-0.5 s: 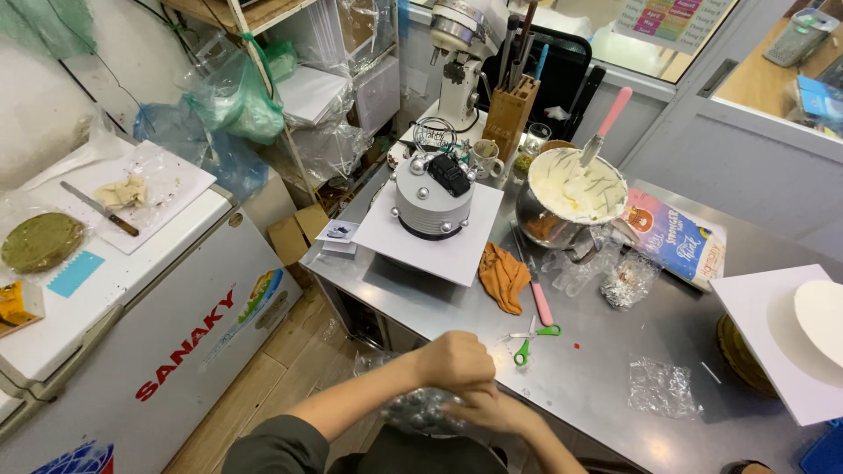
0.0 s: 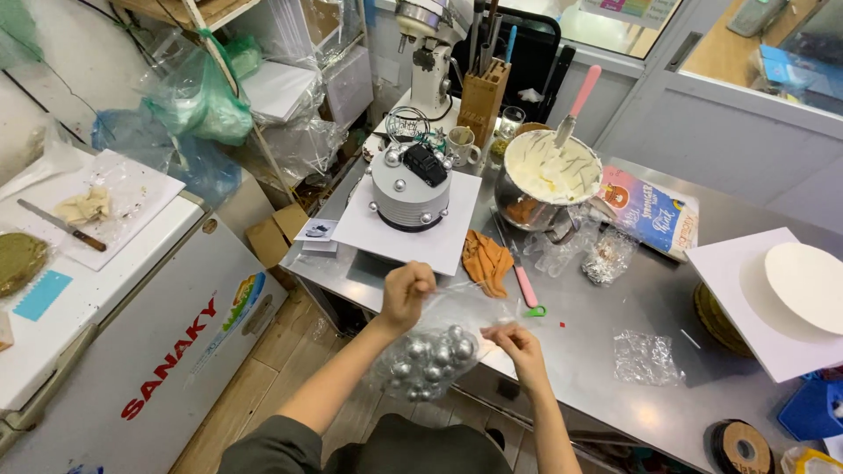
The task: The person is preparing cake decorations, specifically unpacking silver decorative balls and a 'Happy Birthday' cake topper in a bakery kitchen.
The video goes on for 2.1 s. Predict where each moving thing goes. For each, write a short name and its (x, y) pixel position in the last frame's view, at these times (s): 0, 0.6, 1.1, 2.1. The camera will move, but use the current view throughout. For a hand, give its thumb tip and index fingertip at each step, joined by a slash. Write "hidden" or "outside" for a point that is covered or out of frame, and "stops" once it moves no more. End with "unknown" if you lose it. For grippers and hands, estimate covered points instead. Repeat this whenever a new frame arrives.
clear plastic bag of silver balls: (429, 355) (512, 385) (488, 451) outside
left hand: (430, 295)/(427, 294) (490, 357)/(491, 345) (492, 385)/(510, 379) (563, 437)/(559, 413)
right hand: (497, 339)/(496, 335) (594, 377)/(592, 380) (566, 471)/(575, 434) (644, 470)/(618, 460)

